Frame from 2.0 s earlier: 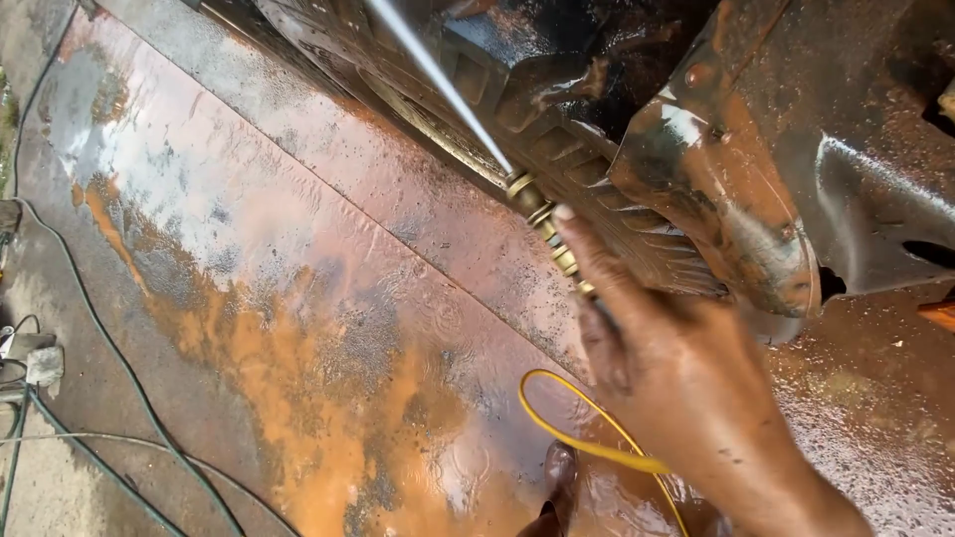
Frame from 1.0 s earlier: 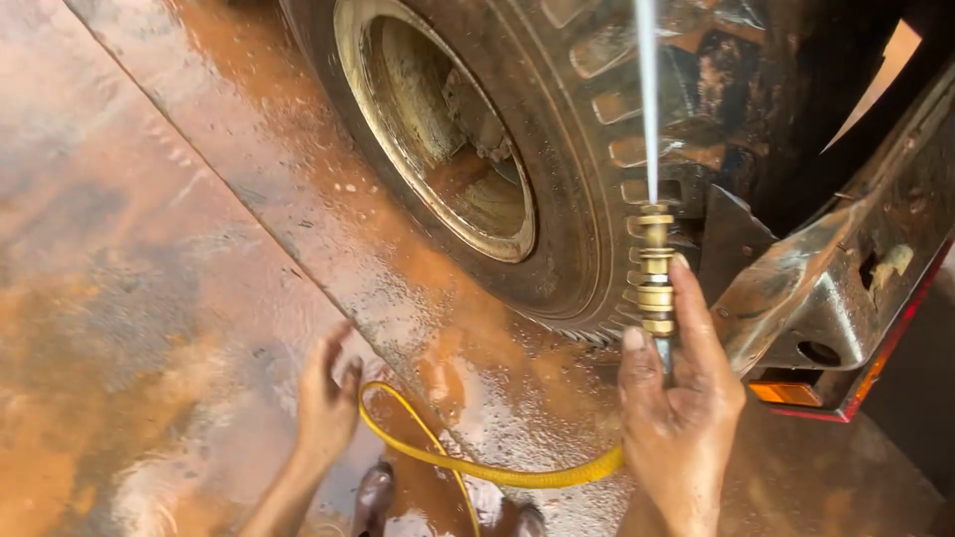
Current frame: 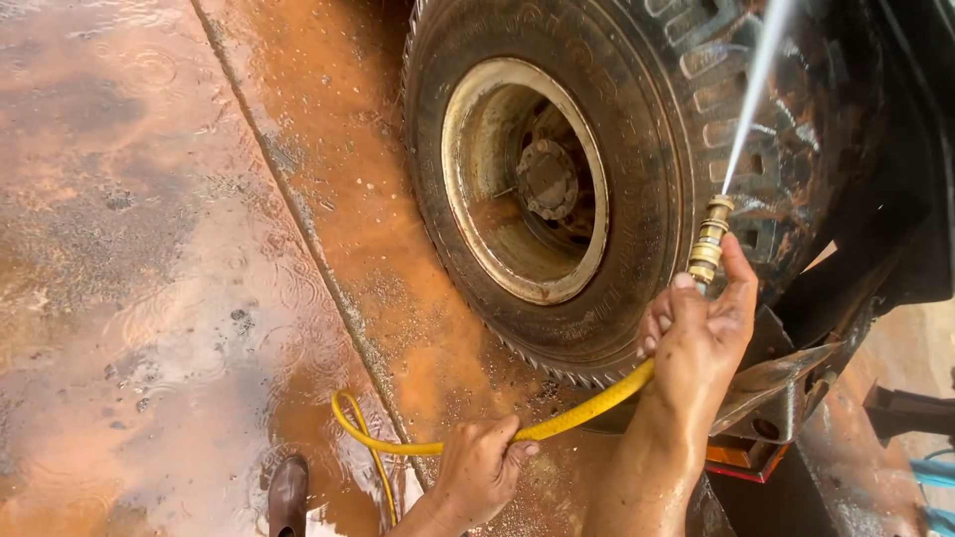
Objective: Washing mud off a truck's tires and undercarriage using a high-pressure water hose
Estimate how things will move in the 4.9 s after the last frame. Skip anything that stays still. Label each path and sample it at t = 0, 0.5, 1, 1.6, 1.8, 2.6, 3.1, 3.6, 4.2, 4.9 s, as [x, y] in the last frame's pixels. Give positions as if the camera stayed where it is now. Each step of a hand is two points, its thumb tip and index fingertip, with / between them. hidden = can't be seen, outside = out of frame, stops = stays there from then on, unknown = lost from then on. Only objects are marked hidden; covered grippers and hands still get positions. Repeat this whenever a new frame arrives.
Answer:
yellow hose with brass nozzle: [594, 407] [561, 364] [650, 354] [750, 364] [748, 379] [759, 495] [697, 528] [621, 492] [615, 534] outside
left hand: [533, 442]/[513, 461] [510, 408]/[479, 434] [583, 405]/[562, 430] [615, 430]/[594, 415] [542, 458]/[526, 431] [531, 533]/[516, 529] outside outside outside outside
right hand: [682, 279]/[725, 240] [661, 209]/[710, 168] [756, 158]/[802, 111] [910, 131]/[947, 79] [932, 137]/outside outside [902, 270]/[934, 216] [842, 192]/[875, 120] [806, 264]/[838, 208] [840, 369]/[877, 308]

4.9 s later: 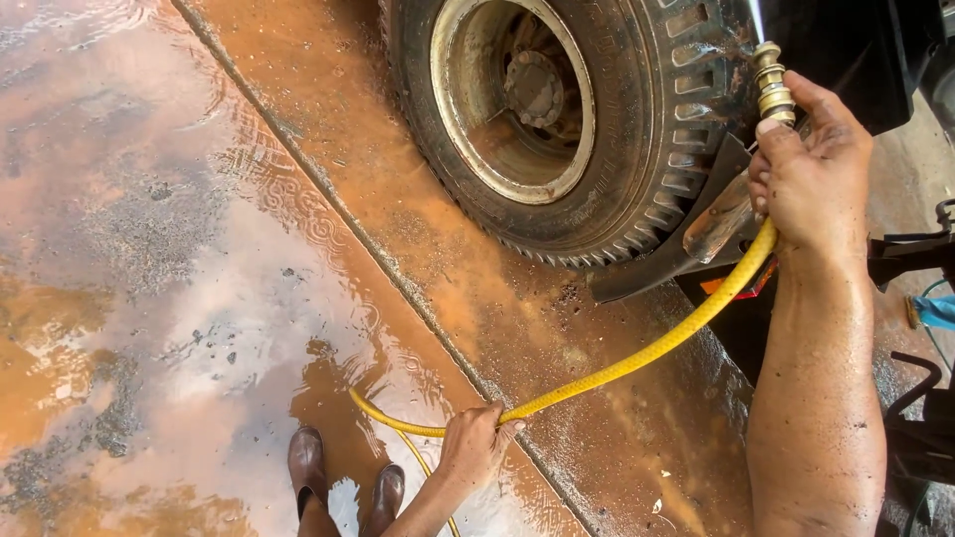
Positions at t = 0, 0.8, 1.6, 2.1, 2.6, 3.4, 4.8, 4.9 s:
yellow hose with brass nozzle: [671, 339] [616, 368] [584, 346] [600, 301] [625, 243] [665, 179] [721, 200] [716, 200]
left hand: [523, 419]/[502, 432] [486, 435]/[460, 442] [455, 415]/[431, 423] [468, 385]/[443, 398] [501, 338]/[489, 356] [549, 284]/[531, 306] [603, 291]/[574, 309] [602, 290]/[574, 307]
right hand: [766, 125]/[786, 78] [707, 220]/[735, 184] [693, 184]/[725, 151] [718, 112]/[749, 77] [718, 61]/[753, 23] outside [773, 44]/[787, 11] [764, 46]/[779, 12]

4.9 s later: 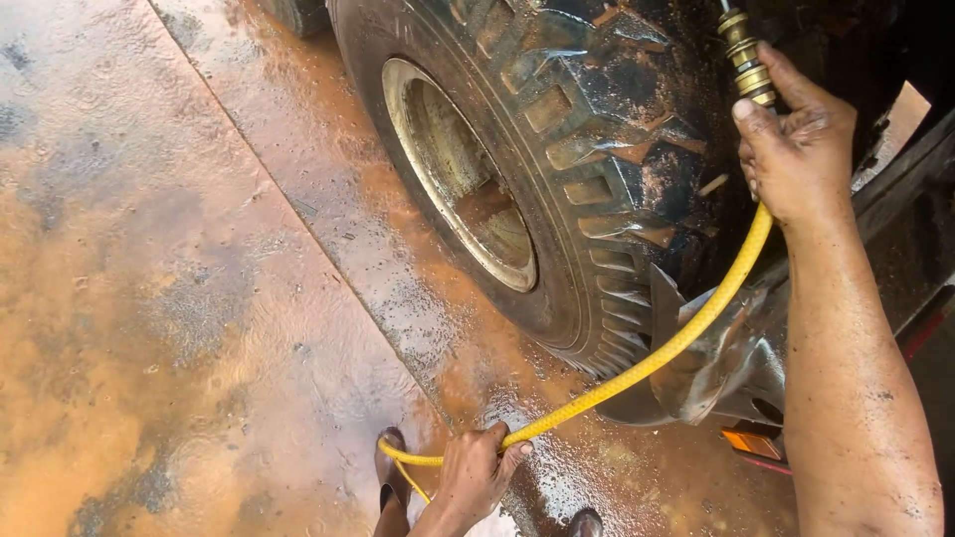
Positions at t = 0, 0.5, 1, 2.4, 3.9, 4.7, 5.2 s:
yellow hose with brass nozzle: [679, 342] [680, 344] [685, 327] [727, 281] [756, 256] [737, 238] [745, 235]
left hand: [531, 443]/[501, 458] [530, 448]/[496, 461] [540, 435]/[510, 448] [583, 376]/[544, 397] [592, 354]/[563, 365] [611, 361]/[565, 371] [615, 359]/[567, 372]
right hand: [738, 101]/[762, 43] [727, 100]/[749, 45] [731, 100]/[757, 42] [800, 42]/outside outside/[871, 41] outside outside

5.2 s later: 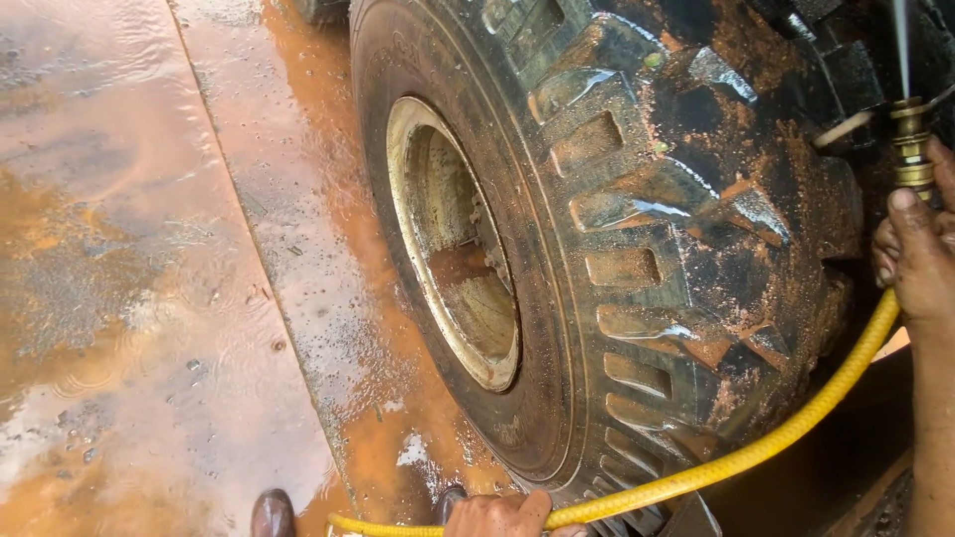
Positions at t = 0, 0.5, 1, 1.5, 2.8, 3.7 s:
yellow hose with brass nozzle: [776, 442] [827, 449] [907, 437] [912, 377] [730, 301] [619, 36]
left hand: [588, 528]/[526, 523] [627, 519]/[564, 511] [658, 516]/[591, 513] [652, 490]/[585, 498] [506, 415]/[459, 438] [386, 99]/[367, 162]
right hand: [897, 191]/[925, 142] [947, 195]/outside outside outside [852, 31]/[867, 98] outside

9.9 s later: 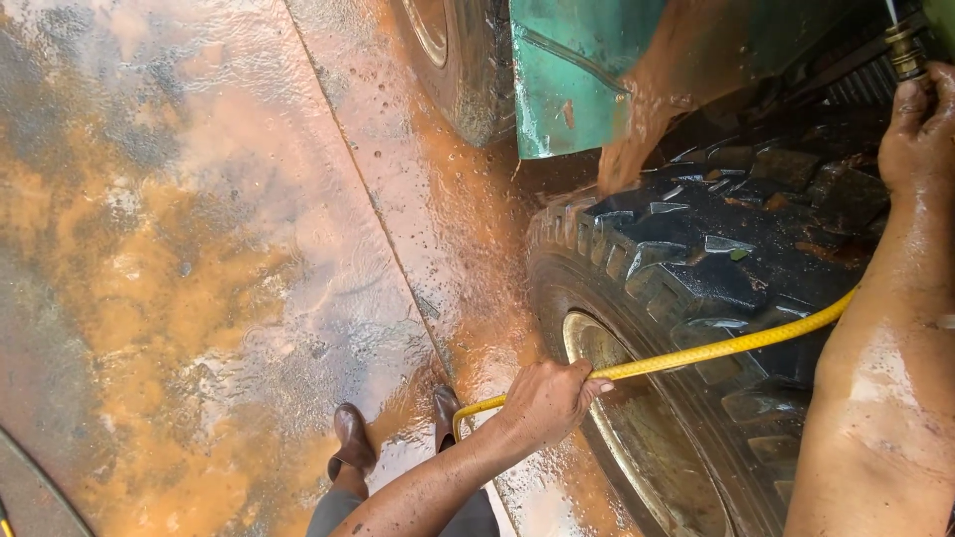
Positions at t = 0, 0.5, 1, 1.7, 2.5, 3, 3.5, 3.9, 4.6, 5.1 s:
yellow hose with brass nozzle: [739, 345] [751, 359] [756, 350] [844, 352] [840, 356] [832, 357] [791, 331] [715, 322] [539, 398] [531, 437]
left hand: [610, 383]/[578, 392] [610, 386]/[589, 403] [629, 384]/[597, 393] [652, 385]/[622, 394] [664, 390]/[633, 390] [664, 391]/[630, 390] [622, 374]/[594, 384] [545, 366]/[519, 374] [398, 404]/[389, 418] [412, 443]/[399, 449]
right hand: [910, 81]/[923, 64] [923, 89]/[927, 89] unknown

